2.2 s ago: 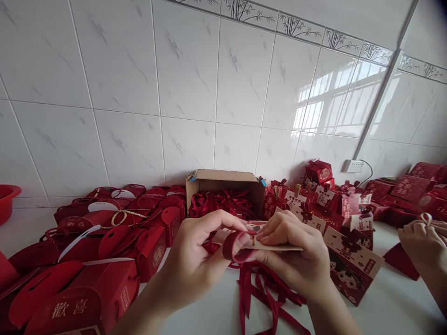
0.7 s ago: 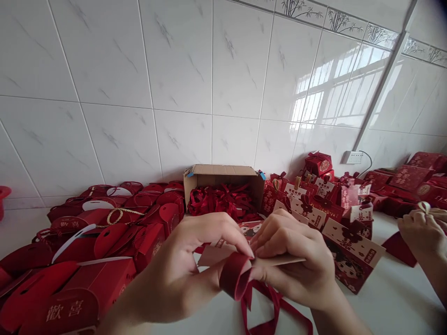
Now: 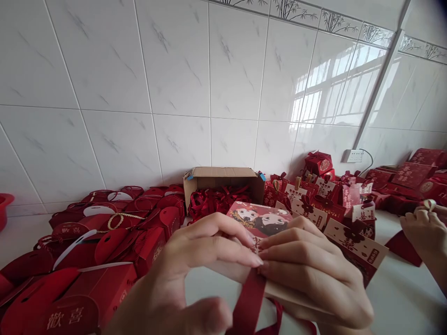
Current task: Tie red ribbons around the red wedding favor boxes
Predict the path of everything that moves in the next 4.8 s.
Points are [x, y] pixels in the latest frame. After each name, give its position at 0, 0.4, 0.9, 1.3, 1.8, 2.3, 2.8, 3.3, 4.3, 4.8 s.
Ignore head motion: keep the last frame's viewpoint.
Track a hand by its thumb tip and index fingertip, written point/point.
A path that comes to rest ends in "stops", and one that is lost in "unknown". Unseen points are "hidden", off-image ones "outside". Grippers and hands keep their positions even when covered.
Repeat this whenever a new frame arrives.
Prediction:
cartoon couple favor box: [257, 237] [263, 240] [243, 234] [234, 222] [234, 211] [238, 213] [243, 248] [232, 252] [314, 183] [351, 174]
red ribbon loop: [249, 300] [255, 306] [248, 296] [240, 288] [237, 282] [242, 282] [232, 229] [230, 210] [351, 151] [377, 154]
left hand: outside/[267, 278] [264, 333]/[267, 280] [233, 262]/[257, 259] [229, 245]/[240, 232] [225, 239]/[248, 251] [224, 242]/[247, 247] [235, 225]/[238, 233] [234, 217]/[233, 205] [216, 200]/[216, 188] [214, 205]/[219, 199]
right hand: [265, 279]/[257, 273] [277, 278]/[265, 282] [264, 278]/[253, 262] [249, 265]/[240, 251] [251, 245]/[240, 246] [255, 245]/[249, 264] [239, 228]/[239, 229] [229, 225]/[236, 218] [332, 163]/[343, 166] [371, 160]/[375, 160]

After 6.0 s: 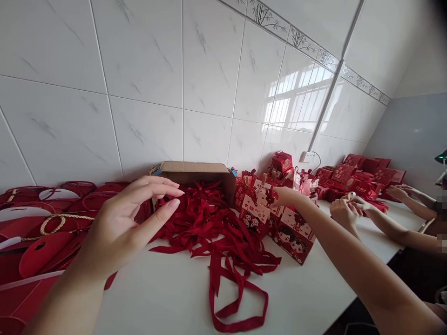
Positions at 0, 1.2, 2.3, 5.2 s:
cartoon couple favor box: [254, 216] [257, 208] [321, 225] [321, 225]
cartoon couple favor box: [293, 236] [293, 236] [293, 236] [291, 206]
left hand: [174, 204]/[180, 199] [168, 204]/[174, 199] [163, 211]/[171, 204] [171, 222]/[186, 215]
right hand: [271, 198]/[272, 195] [268, 201]/[268, 206] [331, 242]/[344, 233] [264, 211]/[271, 206]

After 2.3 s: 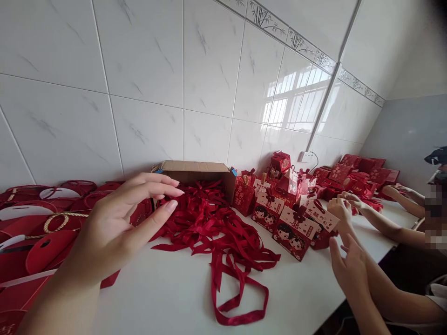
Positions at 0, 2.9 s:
cartoon couple favor box: [294, 234] [290, 204]
left hand: [171, 206]/[178, 200] [179, 217]/[193, 210]
right hand: [329, 238]/[341, 230] [264, 210]/[271, 204]

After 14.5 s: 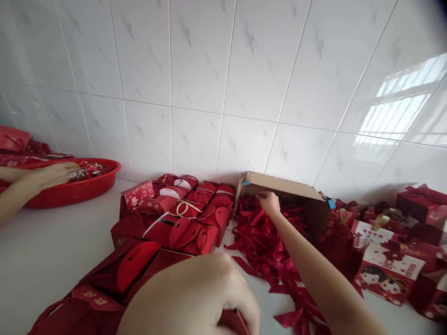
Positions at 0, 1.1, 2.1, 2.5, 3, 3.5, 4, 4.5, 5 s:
plain red favor box: [234, 323] [329, 320] [343, 333] [283, 284] [276, 272] [281, 260] [306, 264] [342, 259] [346, 265]
tan ribbon strap: hidden [357, 291] hidden hidden [288, 281] [290, 271] [318, 272] [349, 258] [320, 239]
left hand: outside [344, 311]/[368, 321] [341, 299]/[354, 316] [271, 267]/[270, 231] [265, 244]/[260, 212] [280, 237]/[267, 240] [302, 243]/[290, 250] [321, 266]/[302, 220] [292, 236]/[292, 241]
right hand: [257, 195]/[259, 195] [378, 328]/outside [374, 322]/outside [342, 295]/[332, 305] [284, 260]/[279, 255] [286, 248]/[284, 242] [316, 244]/[321, 231] [359, 236]/[371, 243] [361, 238]/[374, 246]

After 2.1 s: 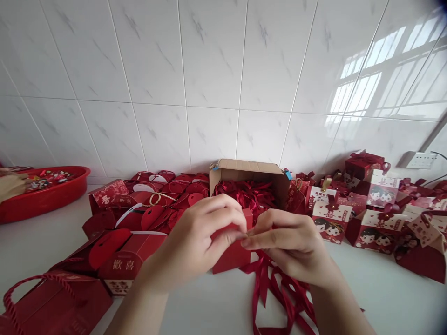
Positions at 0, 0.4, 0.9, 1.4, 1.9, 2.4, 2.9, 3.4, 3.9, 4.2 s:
plain red favor box: [234, 247] [232, 242] [231, 236] [232, 225] [240, 220] [262, 209] [264, 213] [242, 229] [257, 223] [256, 223]
tan ribbon strap: hidden hidden [240, 240] [239, 232] [247, 223] [267, 208] [246, 198] [214, 237] [235, 238] [235, 235]
left hand: [239, 229]/[243, 236] [222, 231]/[224, 205] [222, 216]/[220, 192] [230, 207]/[222, 212] [237, 205]/[231, 213] [253, 219]/[234, 187] [224, 199]/[225, 204] [215, 201]/[211, 199] [246, 231]/[256, 226] [246, 227]/[256, 220]
right hand: [262, 239]/[240, 248] [263, 235]/[252, 241] [238, 226]/[233, 223] [237, 215]/[235, 211] [248, 204]/[250, 193] [271, 190]/[283, 195] [272, 191]/[285, 197] [245, 243]/[261, 241] [254, 244]/[269, 244] [256, 242]/[269, 242]

